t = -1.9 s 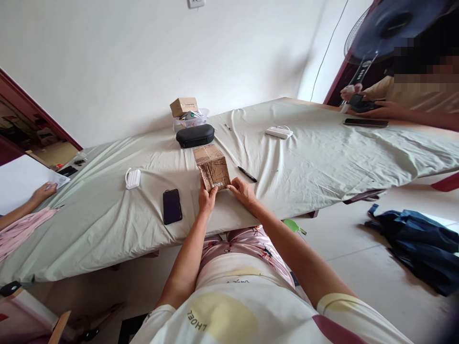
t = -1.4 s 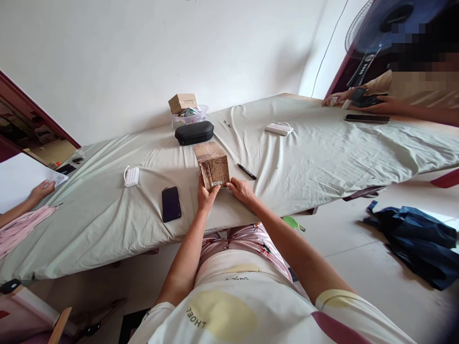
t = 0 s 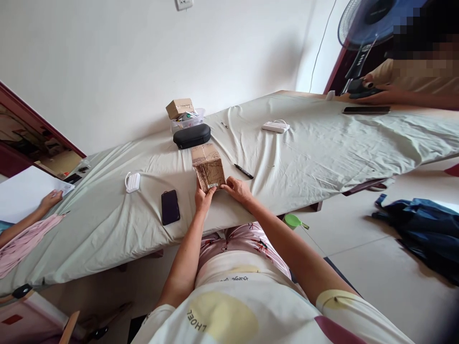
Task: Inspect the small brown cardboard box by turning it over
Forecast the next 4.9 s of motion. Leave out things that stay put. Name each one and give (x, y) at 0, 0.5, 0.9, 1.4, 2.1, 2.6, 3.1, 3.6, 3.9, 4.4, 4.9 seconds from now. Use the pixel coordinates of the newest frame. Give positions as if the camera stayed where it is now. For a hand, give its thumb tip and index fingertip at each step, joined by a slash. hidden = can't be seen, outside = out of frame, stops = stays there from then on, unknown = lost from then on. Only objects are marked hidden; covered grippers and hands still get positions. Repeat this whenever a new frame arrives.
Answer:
left hand: (214, 186)/(200, 175) (213, 185)/(197, 175) (214, 186)/(199, 176) (212, 185)/(201, 175) (215, 186)/(202, 176) (214, 185)/(201, 176) (212, 184)/(201, 176) (204, 182)/(201, 178) (203, 184)/(204, 189) stops

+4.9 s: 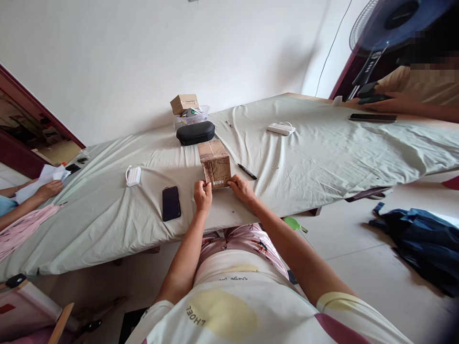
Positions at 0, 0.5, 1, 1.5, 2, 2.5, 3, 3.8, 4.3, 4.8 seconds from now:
black pen: (247, 171) (247, 171) (247, 171) (247, 171) (247, 171) (247, 171) (247, 171) (247, 171) (247, 171) (238, 176)
right hand: (228, 182)/(233, 185) (228, 183)/(234, 183) (230, 181)/(234, 183) (229, 183)/(235, 183) (229, 181)/(234, 183) (231, 181)/(233, 184) (227, 183)/(235, 184) (227, 183)/(232, 186) (240, 177)/(239, 170) (241, 179)/(237, 178)

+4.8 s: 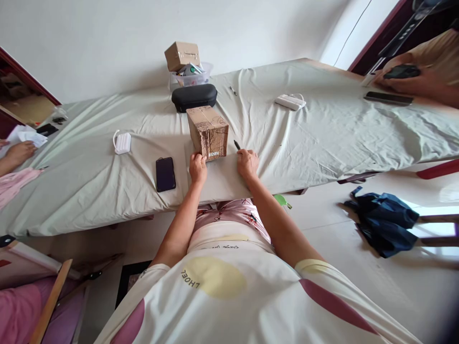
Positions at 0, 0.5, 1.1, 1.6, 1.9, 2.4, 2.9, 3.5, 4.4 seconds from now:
black pen: (240, 150) (230, 161) (237, 158) (250, 148) (258, 147) stops
dark smartphone: (166, 174) (166, 174) (166, 174) (166, 174) (166, 174) (166, 174) (167, 171) (171, 174) (192, 170)
left hand: (202, 157)/(205, 160) (200, 160)/(204, 160) (200, 161)/(204, 161) (196, 160)/(197, 155) (188, 162)/(189, 155) (163, 172)/(159, 177) (175, 176)/(158, 175) (161, 169)/(160, 177) (187, 178)/(181, 172)
right hand: (242, 153)/(237, 152) (231, 162)/(230, 161) (234, 159)/(231, 159) (237, 159)/(240, 150) (234, 160)/(239, 155) (239, 157)/(238, 150) (240, 156)/(239, 150) (242, 155)/(239, 151) (231, 161)/(229, 161)

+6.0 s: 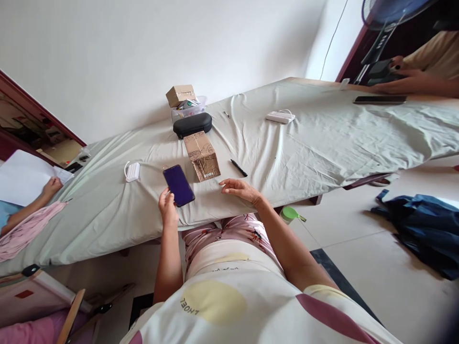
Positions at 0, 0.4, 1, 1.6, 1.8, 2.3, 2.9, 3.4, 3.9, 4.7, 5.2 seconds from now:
small brown patterned cardboard box: (202, 157) (202, 157) (202, 157) (202, 157) (202, 157) (208, 155) (212, 153) (205, 157) (207, 161) (209, 161) (214, 157)
dark smartphone: (179, 185) (168, 196) stops
left hand: (174, 193)/(170, 188) (161, 201)/(162, 198) (203, 182)/(193, 174) (199, 182)/(200, 182) (198, 181)/(200, 183) (195, 180)/(197, 176) (198, 178)/(199, 172) (200, 178)/(192, 165) (210, 184)/(194, 168) (203, 182)/(196, 170) (204, 178)/(202, 178)
right hand: (224, 192)/(219, 186) (225, 185)/(223, 183) (234, 179)/(230, 178) (248, 164)/(244, 166) (245, 163)/(241, 158) (224, 172)/(234, 149) (226, 169)/(228, 154) (224, 173)/(228, 168) (220, 180)/(228, 174) (225, 171)/(228, 161) (231, 167)/(232, 161)

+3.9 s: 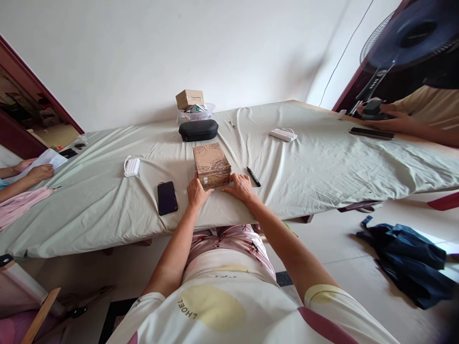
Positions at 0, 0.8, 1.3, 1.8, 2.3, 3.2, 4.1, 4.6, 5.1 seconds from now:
left hand: (211, 189)/(197, 171) (204, 186)/(198, 173) (206, 183)/(203, 182) (207, 182)/(202, 173) (207, 181)/(204, 170) (203, 178)/(198, 171) (205, 181)/(201, 169) (202, 180)/(198, 169) (219, 189)/(215, 177)
right hand: (221, 186)/(229, 181) (228, 178)/(232, 168) (234, 175)/(236, 169) (223, 186)/(226, 187) (227, 183)/(233, 164) (236, 175)/(236, 171) (232, 181)/(234, 166) (226, 186)/(220, 178) (226, 185)/(218, 178)

